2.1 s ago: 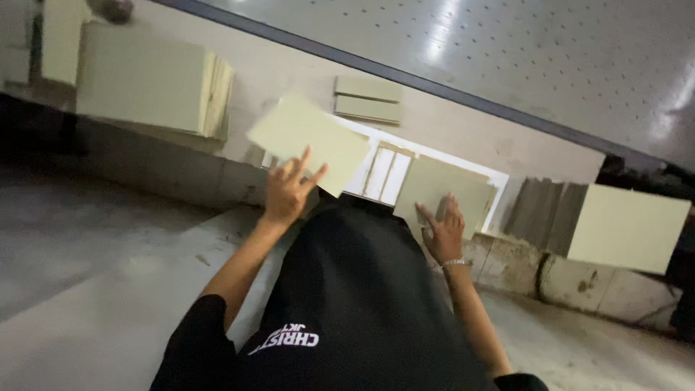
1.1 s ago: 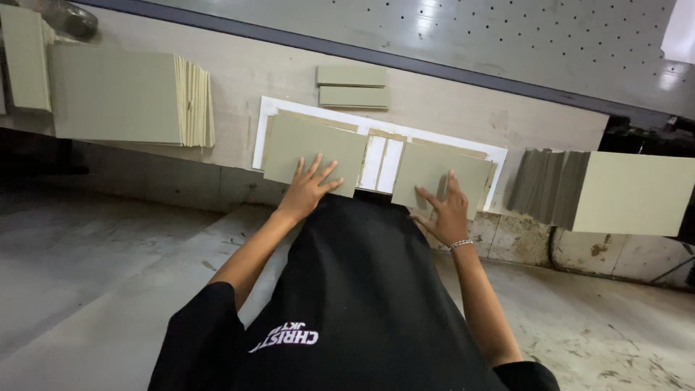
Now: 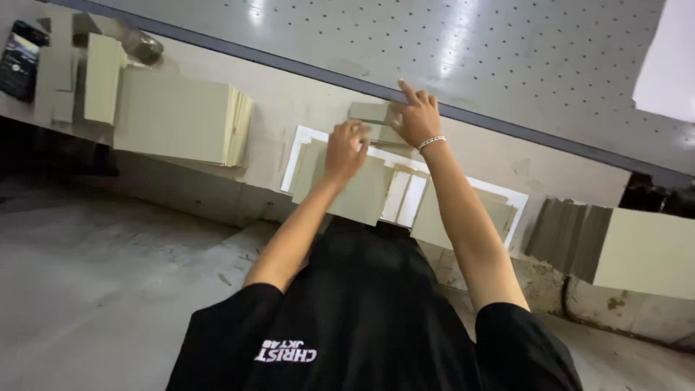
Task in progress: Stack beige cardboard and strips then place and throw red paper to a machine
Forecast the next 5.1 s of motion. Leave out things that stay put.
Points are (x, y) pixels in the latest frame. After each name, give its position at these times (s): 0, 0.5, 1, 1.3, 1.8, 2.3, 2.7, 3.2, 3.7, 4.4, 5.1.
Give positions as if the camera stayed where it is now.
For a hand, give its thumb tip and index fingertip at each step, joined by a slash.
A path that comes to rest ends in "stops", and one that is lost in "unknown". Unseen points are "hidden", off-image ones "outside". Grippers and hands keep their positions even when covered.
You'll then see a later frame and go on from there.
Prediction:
narrow beige cardboard strip: (375, 113) (452, 173) (421, 198) (417, 195) (416, 193) (413, 202) stops
narrow beige cardboard strip: (386, 136) (389, 129) (395, 176) (404, 191) (403, 189) (397, 197) stops
left hand: (369, 140)/(369, 130) (369, 134)/(374, 124) (380, 181)/(392, 170) (393, 211)/(403, 198) (389, 210)/(403, 191) (401, 213)/(411, 182) (401, 210)/(409, 179) (399, 203)/(410, 176) (368, 192)/(365, 171) (385, 199)/(383, 197) (398, 208)/(405, 187)
right hand: (393, 125)/(392, 108) (443, 202)/(457, 185) (410, 223)/(424, 206) (407, 219)/(418, 202) (404, 218)/(411, 202) (409, 212)/(422, 179) (410, 215)/(422, 181) (408, 203)/(420, 172) (410, 199)/(422, 168) (431, 209)/(444, 189) (417, 211)/(434, 181)

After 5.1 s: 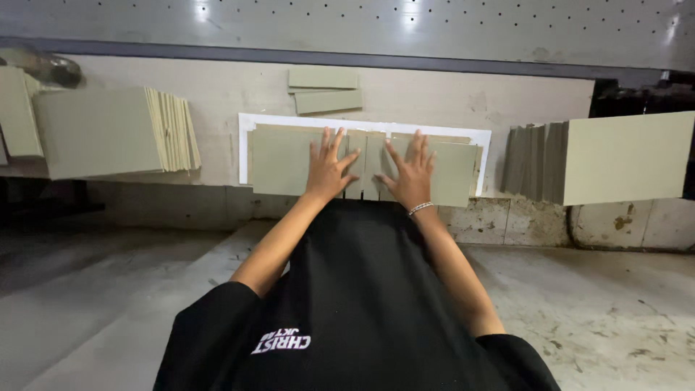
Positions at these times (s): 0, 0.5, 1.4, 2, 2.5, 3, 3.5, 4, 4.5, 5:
red paper with white back: (402, 1) (402, 1) (402, 1) outside (426, 20) (361, 158) (361, 172) stops
left hand: (358, 176)/(359, 152) (356, 176)/(358, 150) (289, 158)/(283, 136) (225, 98)/(234, 93) (249, 85)/(234, 68) (237, 158)/(234, 137) (237, 169)/(237, 138) (249, 171)/(250, 137) stops
right hand: (376, 175)/(384, 140) (369, 189)/(372, 151) (214, 29)/outside outside outside (484, 158)/(492, 138) (473, 176)/(480, 159) stops

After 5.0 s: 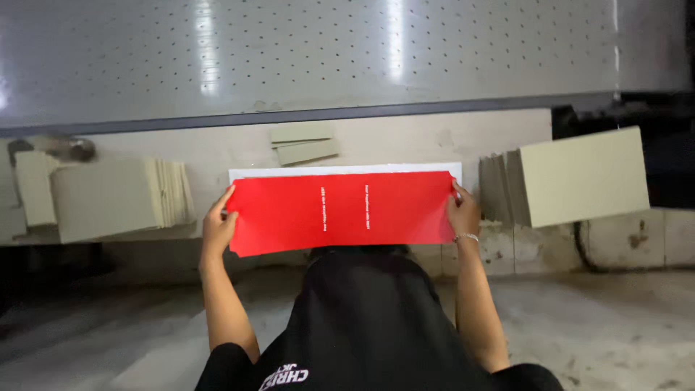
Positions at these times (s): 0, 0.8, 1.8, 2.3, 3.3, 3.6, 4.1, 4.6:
left hand: (235, 214)/(234, 185) (232, 214)/(236, 188) (230, 209)/(236, 184) (232, 208)/(237, 184) (284, 197)/(265, 175) stops
right hand: (449, 200)/(451, 183) (450, 195)/(452, 180) (446, 196)/(448, 180) (446, 196)/(448, 181) (446, 190)/(450, 180) (291, 211)/(305, 198) (403, 187)/(421, 164) (416, 179)/(428, 157)

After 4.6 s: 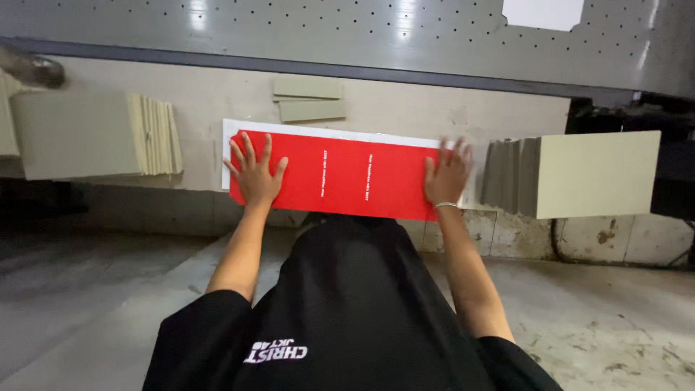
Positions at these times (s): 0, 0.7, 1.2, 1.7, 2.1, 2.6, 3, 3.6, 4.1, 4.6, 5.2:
large beige cardboard panel: hidden hidden hidden hidden hidden (274, 186) (272, 123) outside outside hidden hidden
large beige cardboard panel: hidden hidden hidden hidden hidden (402, 195) (426, 151) (510, 24) outside stops
narrow beige cardboard strip: hidden hidden hidden hidden hidden (350, 190) (362, 134) outside outside stops
narrow beige cardboard strip: hidden hidden hidden hidden hidden (332, 189) (343, 131) outside outside stops
red paper with white back: (345, 176) (345, 176) (345, 176) (345, 176) (345, 176) (349, 158) (351, 121) outside outside stops
left hand: (286, 159)/(270, 135) (277, 156)/(258, 133) (277, 156)/(258, 134) (318, 204)/(339, 198) (323, 205)/(343, 198) (246, 157)/(266, 152) (237, 145)/(208, 104) outside (347, 92)/(358, 85) (272, 174)/(275, 165) (142, 196)/(107, 144)
right hand: (426, 157)/(443, 137) (342, 171)/(354, 149) (405, 172)/(415, 149) (365, 213)/(345, 190) (367, 209)/(345, 191) (458, 189)/(456, 176) (487, 169)/(492, 162) (559, 63)/(564, 65) (594, 127)/(597, 125) (498, 199)/(549, 167) (576, 234)/(565, 184)

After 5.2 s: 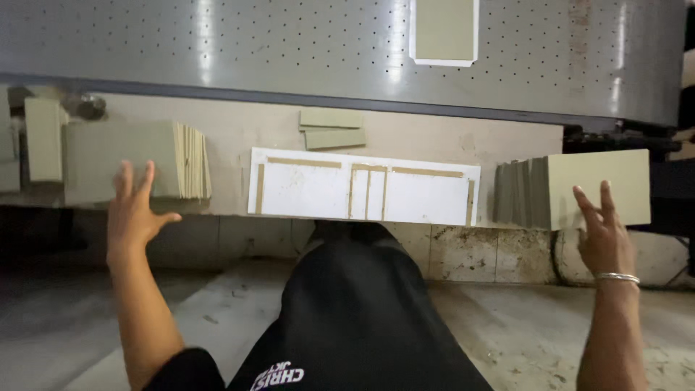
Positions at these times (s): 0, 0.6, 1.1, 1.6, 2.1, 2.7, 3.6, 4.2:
large beige cardboard panel: (598, 189) (610, 185) (444, 196) (415, 206) (437, 207) (427, 204) stops
large beige cardboard panel: (119, 162) (119, 162) (119, 162) (121, 162) (113, 149) (138, 146) (307, 194) (304, 194)
left hand: (178, 211)/(151, 161) (149, 201)/(146, 166) unknown
right hand: (591, 237)/(576, 191) (618, 236)/(599, 193) (450, 222)/(435, 206) (402, 226)/(398, 213) (436, 227)/(419, 214) (399, 234)/(401, 210) (419, 222)/(441, 194) (416, 215)/(438, 190)

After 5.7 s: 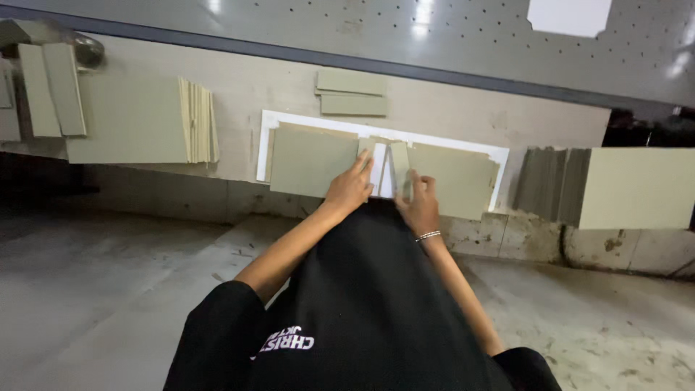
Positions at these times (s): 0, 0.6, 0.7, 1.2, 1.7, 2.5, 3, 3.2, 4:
narrow beige cardboard strip: (365, 159) (377, 161) (377, 163) (376, 171) stops
left hand: (370, 187)/(372, 162) (374, 188)/(381, 168) (374, 188)/(379, 167) (370, 192)/(380, 169) (367, 188)/(379, 171) (376, 183)/(381, 148) (374, 172)/(379, 144) (359, 168)/(359, 143) (313, 161)/(303, 141)
right hand: (398, 196)/(412, 171) (386, 193)/(396, 174) (387, 192)/(395, 173) (388, 178)/(397, 167) (386, 177)/(394, 150) (384, 186)/(391, 150) (383, 187)/(393, 148) (403, 176)/(424, 145) (407, 156)/(422, 136)

